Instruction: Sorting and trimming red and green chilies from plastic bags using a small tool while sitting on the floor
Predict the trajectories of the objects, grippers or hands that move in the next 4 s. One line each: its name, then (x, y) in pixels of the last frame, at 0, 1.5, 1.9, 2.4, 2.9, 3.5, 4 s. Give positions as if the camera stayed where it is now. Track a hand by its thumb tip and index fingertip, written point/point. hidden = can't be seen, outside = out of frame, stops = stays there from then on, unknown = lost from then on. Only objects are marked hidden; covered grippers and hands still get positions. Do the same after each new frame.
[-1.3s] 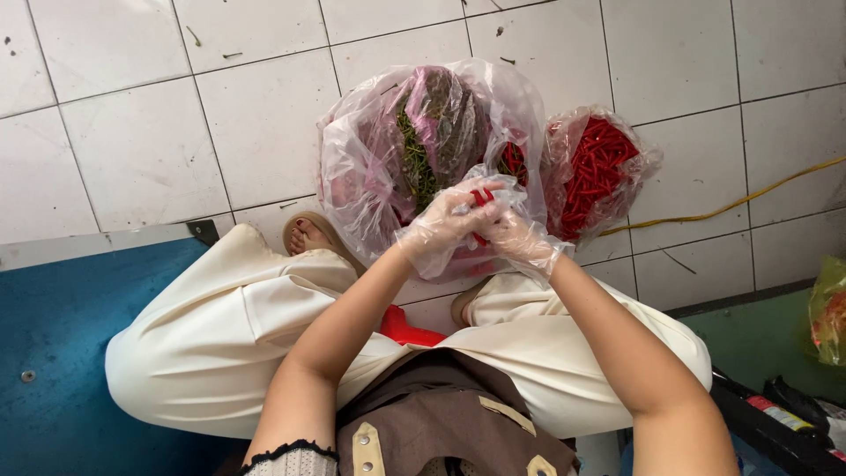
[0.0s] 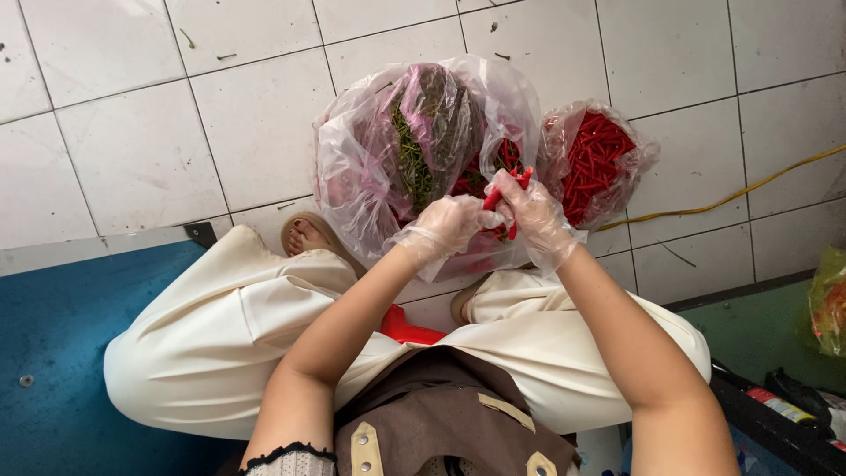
pink plastic bag of green stems: (430, 132) (430, 132) (430, 132) (405, 134) (410, 138) (416, 117) (416, 117)
large clear plastic bag of chilies: (427, 167) (427, 167) (427, 167) (409, 161) (426, 169) (422, 170) (431, 172)
left hand: (484, 216)/(477, 223) (393, 159)/(379, 149) (416, 180)/(422, 177) (347, 150)/(340, 139) (348, 145)/(345, 133) (308, 105)/(316, 90) (352, 195)/(349, 199)
right hand: (502, 171)/(494, 195) (582, 161)/(596, 176) (596, 222)/(584, 213) (593, 217)/(602, 217) (425, 142)/(440, 127) (487, 120)/(483, 114) (412, 166)/(417, 158)

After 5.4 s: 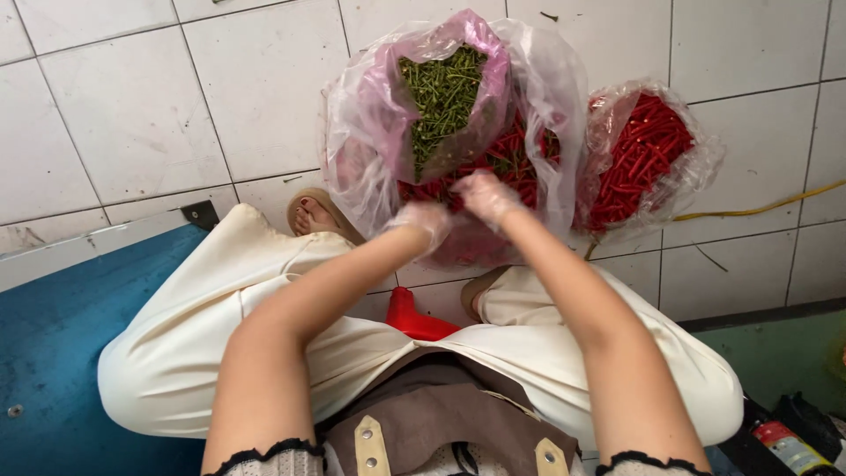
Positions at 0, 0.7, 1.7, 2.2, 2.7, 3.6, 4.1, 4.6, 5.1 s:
handful of red chilies: hidden hidden (498, 169) (482, 172) (499, 177) (530, 162) (516, 166) (525, 176) (525, 174)
left hand: (433, 232)/(436, 233) (464, 196)/(455, 186) (469, 148)/(467, 146) (486, 193)/(478, 184) (470, 152)/(461, 149) (486, 190)/(484, 192) (507, 184)/(504, 192) (487, 211)/(503, 210) (432, 102)/(431, 81)
right hand: (467, 193)/(457, 188) (431, 206)/(453, 210) (495, 198)/(494, 197) (488, 185)/(482, 162) (511, 161)/(505, 162) (536, 147)/(531, 155) (529, 151)/(522, 152) (541, 150)/(532, 151) (470, 180)/(474, 169)

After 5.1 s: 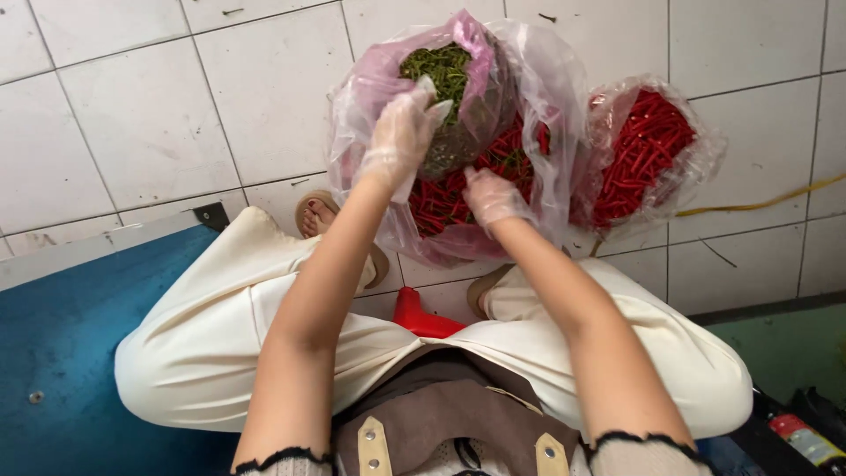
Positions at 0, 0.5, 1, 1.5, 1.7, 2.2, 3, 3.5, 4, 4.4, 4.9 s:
handful of red chilies: (524, 179) (523, 177) (523, 174) (521, 172) (536, 162) (521, 164) (524, 185) (644, 158) hidden hidden hidden
left hand: (433, 113)/(432, 94) (446, 146)/(452, 136) (492, 193)/(487, 211) (486, 211)/(487, 197) (489, 187)/(481, 189) (501, 208)/(495, 211) (488, 208)/(497, 199) (446, 97)/(411, 72) (419, 112)/(421, 94) (434, 129)/(441, 111) (466, 179)/(487, 182)
right hand: (473, 189)/(477, 178) (478, 187)/(481, 185) (537, 158)/(532, 162) (521, 153)/(515, 160) (551, 137)/(539, 146) (510, 155)/(503, 164) (513, 164)/(510, 175) (679, 137)/(659, 157) (474, 186)/(464, 181) (470, 201)/(473, 196) (519, 194)/(520, 189)

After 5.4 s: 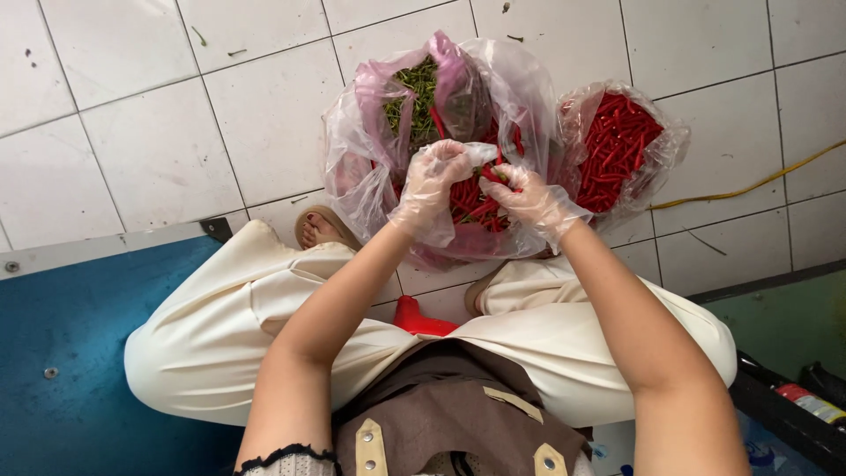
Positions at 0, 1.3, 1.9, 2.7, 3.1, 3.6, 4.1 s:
handful of red chilies: (494, 177) (506, 169) (496, 183) (494, 191) (497, 173) (484, 189) (517, 170)
single red chili: (438, 122) (420, 126) stops
left hand: (469, 161)/(467, 154) (449, 193)/(481, 194) (453, 202)/(460, 198) (487, 206)/(490, 206) (469, 183)/(476, 172) (466, 188)/(479, 184) (470, 208)/(481, 207)
right hand: (489, 189)/(488, 180) (509, 148)/(510, 154) (486, 165)/(490, 173) (485, 161)/(484, 177) (501, 147)/(496, 165) (479, 163)/(484, 172) (513, 139)/(508, 162)

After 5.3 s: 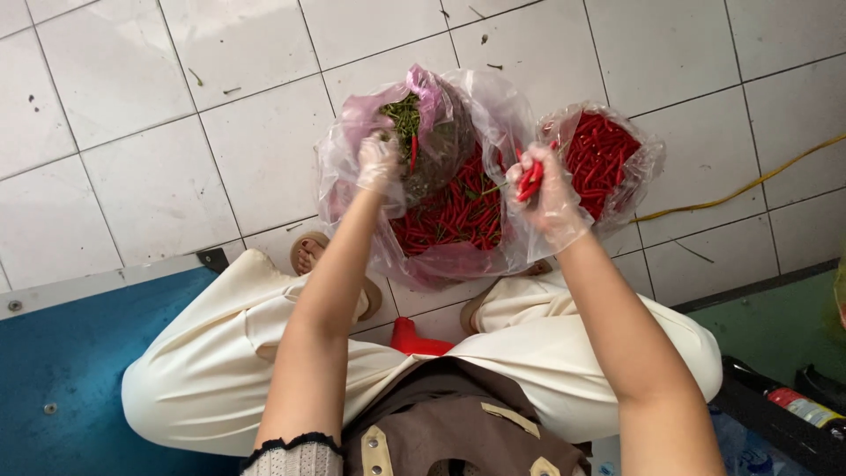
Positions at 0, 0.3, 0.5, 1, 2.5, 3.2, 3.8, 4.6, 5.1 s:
handful of red chilies: (530, 178) (504, 184) (496, 193) (465, 192) (495, 201) (494, 206) (480, 198) (465, 219) (470, 225)
left hand: (399, 133)/(398, 142) (418, 145)/(401, 153) (400, 161)/(402, 160) (448, 184)/(442, 185) (459, 224)/(470, 221) (459, 216)/(461, 235) (411, 146)/(384, 135) (467, 209)/(459, 210) (448, 229)/(448, 239)
right hand: (531, 146)/(529, 163) (494, 161)/(496, 170) (477, 175)/(481, 176) (449, 206)/(451, 180) (478, 179)/(487, 191) (491, 178)/(480, 187) (485, 169)/(473, 173) (447, 222)/(445, 222) (460, 242)/(465, 240)

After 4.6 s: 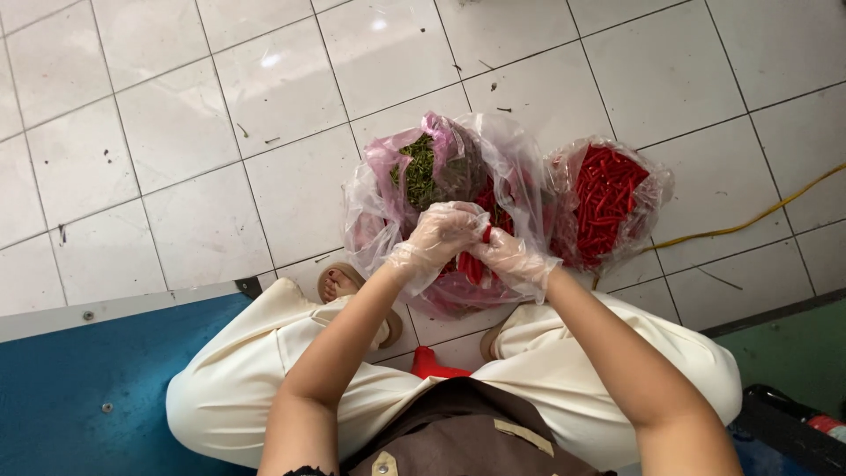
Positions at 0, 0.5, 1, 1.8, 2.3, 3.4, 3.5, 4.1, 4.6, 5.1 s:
handful of red chilies: (484, 243) (491, 252) (479, 253) (503, 237) (507, 234) (525, 229) (523, 225) (621, 185) hidden hidden
left hand: (483, 231)/(476, 232) (469, 254)/(469, 263) (470, 228)/(468, 235) (448, 188)/(444, 182) (451, 221)/(441, 209) (477, 196)/(456, 221) (458, 177)/(441, 170) (438, 243)/(436, 249) (461, 305)/(460, 304) (459, 279)/(463, 280)
right hand: (467, 247)/(465, 247) (481, 267)/(487, 267) (460, 248)/(470, 252) (497, 221)/(492, 234) (494, 208)/(486, 217) (518, 193)/(509, 204) (522, 193)/(511, 198) (593, 169)/(614, 168) (491, 259)/(491, 253) (474, 253)/(481, 258)

